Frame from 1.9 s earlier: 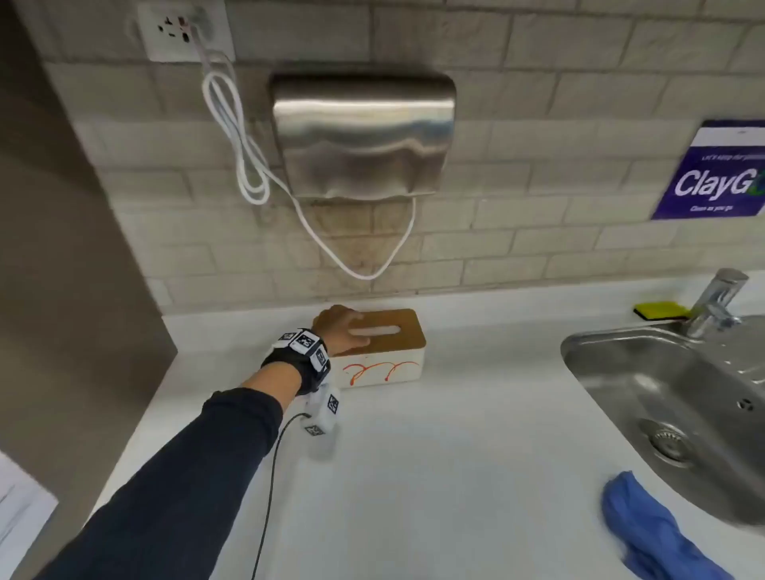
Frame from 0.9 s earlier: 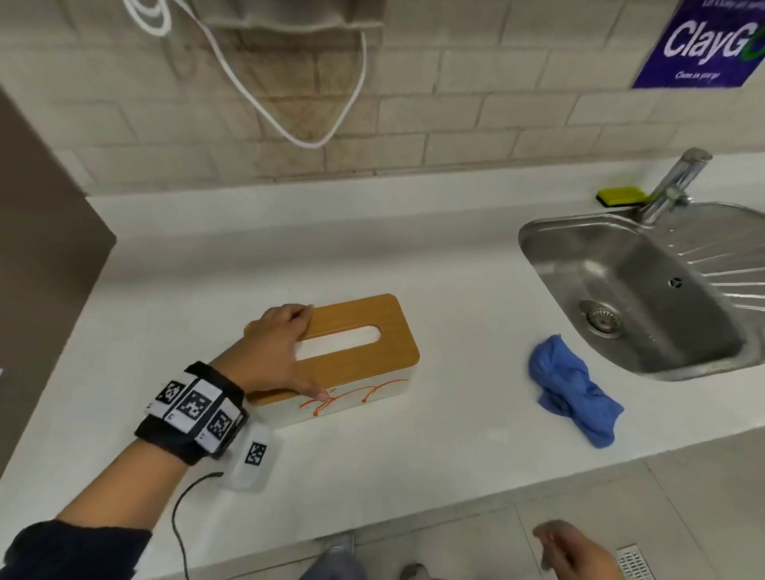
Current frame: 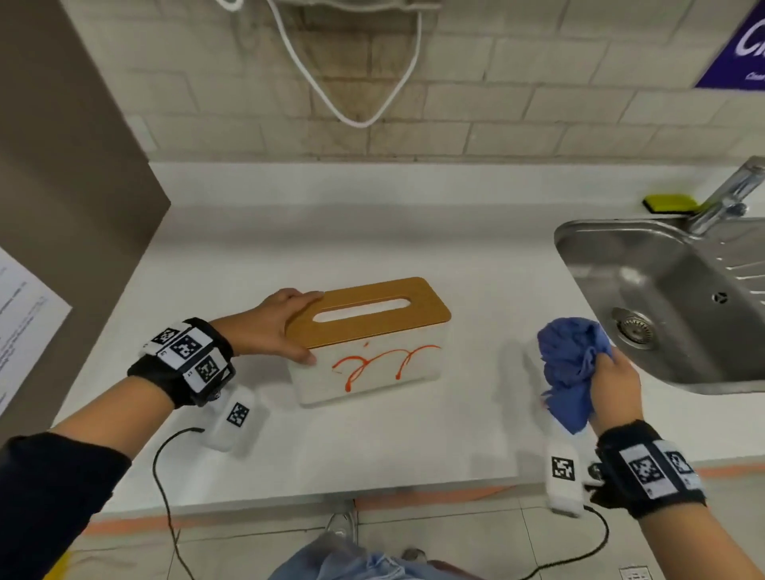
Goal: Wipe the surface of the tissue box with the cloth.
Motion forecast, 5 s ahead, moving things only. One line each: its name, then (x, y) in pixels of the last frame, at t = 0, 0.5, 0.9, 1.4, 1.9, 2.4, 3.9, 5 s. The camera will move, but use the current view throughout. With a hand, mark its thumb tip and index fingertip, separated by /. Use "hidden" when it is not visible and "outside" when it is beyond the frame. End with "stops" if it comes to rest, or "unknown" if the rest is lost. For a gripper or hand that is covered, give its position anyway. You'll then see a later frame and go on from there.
white tissue box with wooden lid: (368, 338) (357, 319) (356, 311) (363, 314) (366, 311) (371, 302) (361, 308) (319, 315)
blue cloth: (571, 368) (421, 277) (411, 277) (416, 283) (412, 298) (344, 335) (370, 298) (449, 327)
left hand: (319, 361)/(327, 294) (310, 303)/(338, 294) (313, 298)/(336, 288) (314, 303)/(334, 287) (316, 300)/(337, 285) (315, 293)/(329, 292) (309, 304)/(329, 291) (243, 328)/(298, 301)
right hand: (595, 358)/(575, 349) (409, 291)/(415, 264) (406, 292)/(396, 254) (403, 296)/(393, 259) (418, 299)/(400, 276) (347, 349)/(310, 339) (387, 321)/(372, 283) (473, 309)/(472, 296)

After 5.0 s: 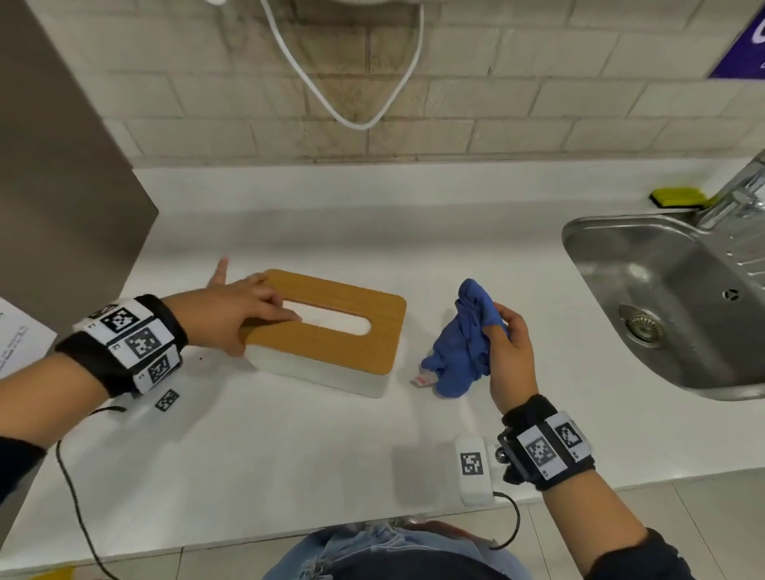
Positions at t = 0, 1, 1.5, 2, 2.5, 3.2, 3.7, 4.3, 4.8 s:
white tissue box with wooden lid: (325, 331) (335, 327) (302, 296) (303, 282) (308, 290) (315, 287) (309, 295) (323, 305) (314, 346)
blue cloth: (463, 341) (420, 301) (338, 276) (332, 285) (344, 311) (437, 302) (334, 257) (359, 322) (434, 297)
left hand: (245, 349)/(302, 317) (313, 295)/(314, 294) (289, 246)/(299, 261) (285, 237)/(298, 254) (289, 248)/(298, 260) (288, 241)/(300, 258) (289, 247)/(299, 262) (307, 271)/(314, 273) (277, 419)/(298, 381)
right hand: (489, 322)/(487, 308) (430, 273)/(443, 266) (304, 287)/(305, 247) (309, 306)/(276, 291) (336, 341)/(313, 354) (459, 258)/(418, 234) (330, 284)/(333, 255) (368, 354)/(339, 341) (434, 305)/(441, 279)

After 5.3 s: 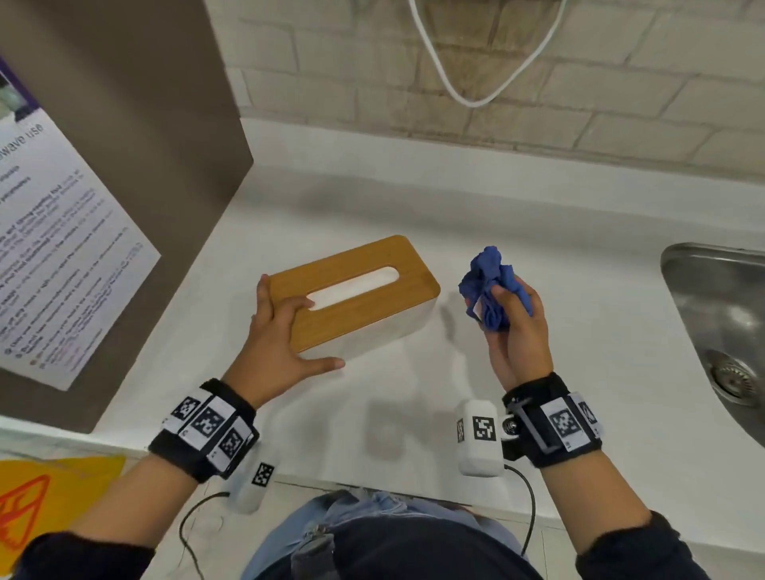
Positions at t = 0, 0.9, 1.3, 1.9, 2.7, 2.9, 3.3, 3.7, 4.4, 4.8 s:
white tissue box with wooden lid: (355, 298) (385, 294) (414, 306) (386, 267) (403, 257) (400, 260) (409, 265) (407, 274) (410, 271) (405, 279)
blue cloth: (491, 288) (533, 314) (530, 292) (431, 228) (390, 234) (426, 266) (393, 259) (439, 289) (555, 335) (449, 281)
left hand: (342, 372)/(316, 304) (411, 390)/(401, 327) (403, 306)/(403, 273) (379, 224)/(388, 236) (372, 211)/(389, 229) (377, 218)/(389, 233) (378, 218)/(393, 234) (385, 229)/(401, 239) stops
right hand: (490, 284)/(492, 280) (536, 311)/(537, 301) (533, 299)/(547, 267) (411, 247)/(409, 217) (371, 269)/(359, 241) (420, 293)/(403, 277) (375, 300)/(359, 285) (440, 326)/(419, 326) (533, 278)/(572, 260) (437, 267)/(466, 220)

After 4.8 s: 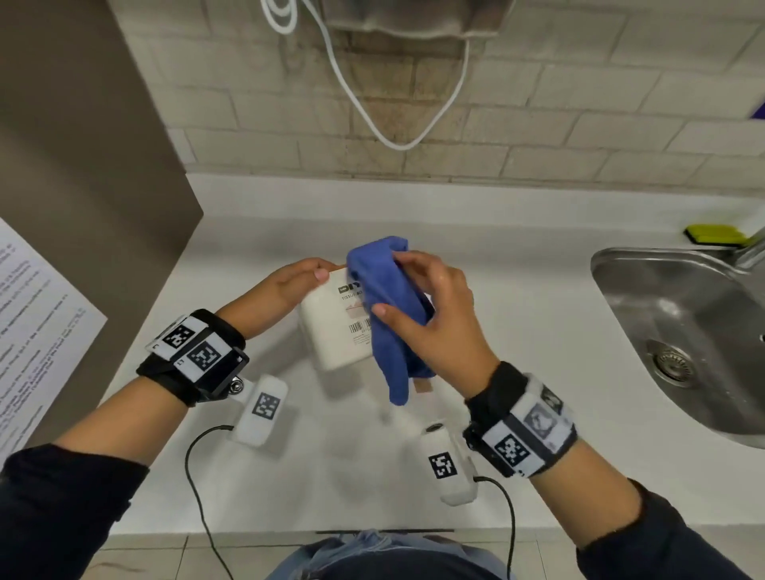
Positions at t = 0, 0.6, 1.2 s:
white tissue box with wooden lid: (354, 313) (355, 300) (369, 312)
blue cloth: (392, 311) (348, 335) (440, 325)
left hand: (327, 270)/(345, 279) (325, 261)/(346, 270) (349, 306)/(353, 286)
right hand: (379, 300)/(400, 253) (372, 348)/(330, 328) (455, 298)/(446, 289)

